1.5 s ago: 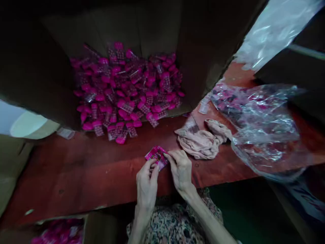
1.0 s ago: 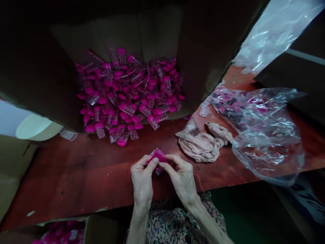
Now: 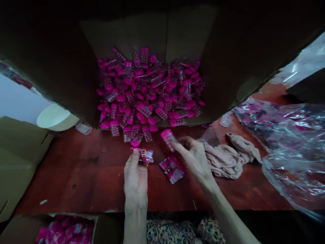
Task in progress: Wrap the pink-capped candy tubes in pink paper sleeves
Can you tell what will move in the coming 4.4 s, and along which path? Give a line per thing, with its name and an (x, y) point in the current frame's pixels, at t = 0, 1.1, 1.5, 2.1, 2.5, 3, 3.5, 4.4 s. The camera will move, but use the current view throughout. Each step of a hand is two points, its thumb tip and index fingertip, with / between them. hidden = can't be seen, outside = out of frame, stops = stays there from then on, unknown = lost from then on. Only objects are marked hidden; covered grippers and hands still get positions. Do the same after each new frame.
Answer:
pink printed sleeve: (143, 155) (154, 158) (156, 160) (165, 163) (157, 159) (160, 159) (163, 157) (167, 154)
pink-capped candy tube: (169, 140) (172, 166) (182, 155) (181, 151) (181, 154) (183, 163) (178, 165) (178, 165)
left hand: (136, 148)/(138, 149) (149, 150)/(148, 153) (152, 152)/(150, 155) (165, 156)/(163, 158) (157, 153)/(155, 156) (158, 154)/(157, 155) (164, 153)/(163, 153) (175, 160)/(179, 157)
right hand: (171, 139)/(173, 145) (173, 169)/(175, 172) (187, 156)/(183, 155) (185, 155)/(176, 161) (180, 154)/(182, 156) (179, 166)/(182, 164) (178, 168)/(179, 164) (174, 171)/(174, 166)

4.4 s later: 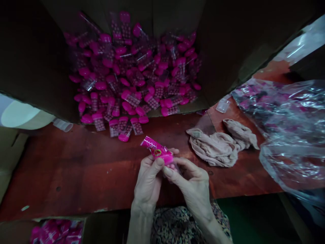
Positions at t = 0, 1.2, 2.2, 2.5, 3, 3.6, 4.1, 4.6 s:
pink printed sleeve: (155, 150) (154, 153) (152, 157) (154, 157) (154, 160) (153, 159) (155, 156) (157, 158)
pink-capped candy tube: (168, 161) (166, 167) (166, 169) (167, 169) (168, 170) (170, 167) (170, 169) (171, 175)
left hand: (165, 157)/(170, 152) (158, 160)/(173, 160) (142, 153)/(141, 151) (147, 153)/(146, 152) (143, 156)/(143, 161) (164, 163)/(162, 161) (164, 163)/(166, 162) (164, 168)/(169, 173)
right hand: (164, 168)/(165, 162) (161, 174)/(162, 164) (163, 174)/(159, 160) (163, 173)/(159, 160) (165, 174)/(161, 162) (167, 172)/(163, 159) (164, 176)/(171, 154) (165, 183)/(167, 180)

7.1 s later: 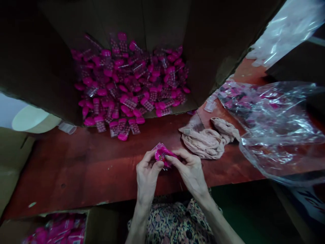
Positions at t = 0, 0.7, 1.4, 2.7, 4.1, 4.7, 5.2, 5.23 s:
pink printed sleeve: (162, 155) (121, 159) (123, 153) (137, 151) (144, 149) stops
pink-capped candy tube: (134, 127) (133, 127) (143, 156) (154, 159) (158, 161) (159, 161) (153, 164) (153, 164)
left hand: (163, 159)/(162, 152) (114, 152)/(116, 155) (115, 146)/(118, 149) (138, 146)/(138, 145) (146, 153)/(156, 151) (151, 152)/(157, 155) (149, 152)/(153, 160) (150, 153)/(154, 161)
right hand: (168, 154)/(166, 155) (134, 131)/(137, 131) (140, 163)/(147, 159) (155, 162)/(152, 155) (158, 167)/(156, 154) (156, 166)/(157, 156) (151, 175)/(158, 155) (152, 174)/(159, 153)

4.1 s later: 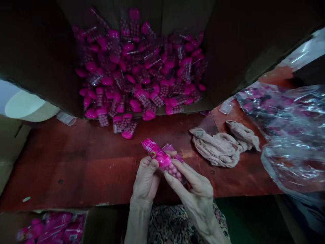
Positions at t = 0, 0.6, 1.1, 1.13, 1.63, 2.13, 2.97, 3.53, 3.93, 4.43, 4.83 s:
pink printed sleeve: (154, 151) (156, 151) (154, 150) (155, 151) (158, 166) hidden hidden hidden hidden hidden hidden
pink-capped candy tube: (169, 167) (169, 165) (163, 169) (164, 169) (164, 175) hidden hidden hidden hidden hidden hidden
pink printed sleeve: hidden hidden hidden hidden (172, 157) (172, 157) (172, 154) (145, 156) (127, 156) (111, 156) (111, 153)
pink-capped candy tube: (129, 131) (129, 131) (129, 131) (129, 131) (129, 131) (129, 131) (129, 131) (129, 131) (129, 131) (131, 132) (141, 140)
left hand: (158, 158)/(168, 155) (163, 156)/(168, 159) (160, 157)/(164, 165) (162, 158)/(164, 167) (157, 172)/(165, 175) (100, 199)/(106, 186) (174, 161)/(168, 148) (145, 155)/(145, 153) (125, 152)/(125, 152) (104, 151)/(103, 154) (105, 149)/(104, 150)
right hand: (169, 174)/(169, 160) (167, 171)/(167, 160) (161, 183)/(170, 160) (162, 182)/(171, 158) (163, 180)/(164, 167) (186, 154)/(188, 148) (179, 158)/(173, 161) (152, 155)/(150, 164) (134, 153)/(138, 164) (130, 135)/(126, 136) (132, 144)/(137, 140)

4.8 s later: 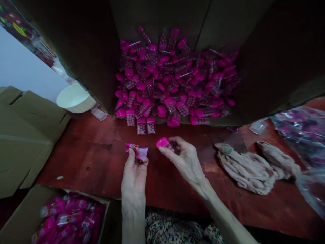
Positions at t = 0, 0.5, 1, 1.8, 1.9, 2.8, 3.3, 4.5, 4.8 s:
pink printed sleeve: (137, 151) (152, 150) (162, 150) (161, 148) (172, 151) hidden hidden hidden hidden
pink-capped candy tube: (167, 144) (170, 159) (177, 160) (176, 163) (183, 165) hidden hidden hidden hidden
pink printed sleeve: hidden hidden hidden (197, 164) (197, 164) (197, 164) (194, 166) (164, 157) (153, 152)
left hand: (132, 147)/(133, 148) (153, 148)/(152, 149) (168, 154)/(162, 146) (172, 154)/(173, 156) (176, 158)/(177, 162) unknown
right hand: (159, 147)/(162, 144) (164, 161)/(167, 156) (171, 163)/(171, 155) (176, 170)/(175, 164) (177, 171)/(176, 164) (234, 163)/(231, 158) (203, 166)/(197, 172) (176, 146)/(169, 148) (183, 122)/(171, 114)

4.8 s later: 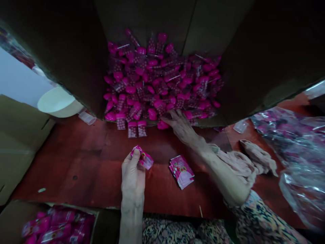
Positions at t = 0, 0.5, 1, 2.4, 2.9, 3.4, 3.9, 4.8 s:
pink printed sleeve: (143, 157) (144, 151) (160, 148) (173, 149) (172, 148) (168, 150) (167, 151) (164, 152)
pink-capped candy tube: (166, 121) (168, 158) (178, 160) (179, 161) (177, 162) (178, 167) (174, 168) (172, 171)
left hand: (139, 147)/(136, 150) (136, 142)/(140, 147) (162, 145)/(160, 145) (178, 156)/(179, 155) (173, 160)/(176, 158) (171, 158)/(176, 163) (168, 157)/(173, 154) (165, 159)/(165, 159)
right hand: (174, 124)/(162, 117) (159, 163)/(167, 156) (174, 162)/(175, 153) (181, 170)/(184, 150) (181, 172)/(182, 153) (180, 173)/(176, 169) (176, 171)/(171, 171) (177, 176)/(169, 182)

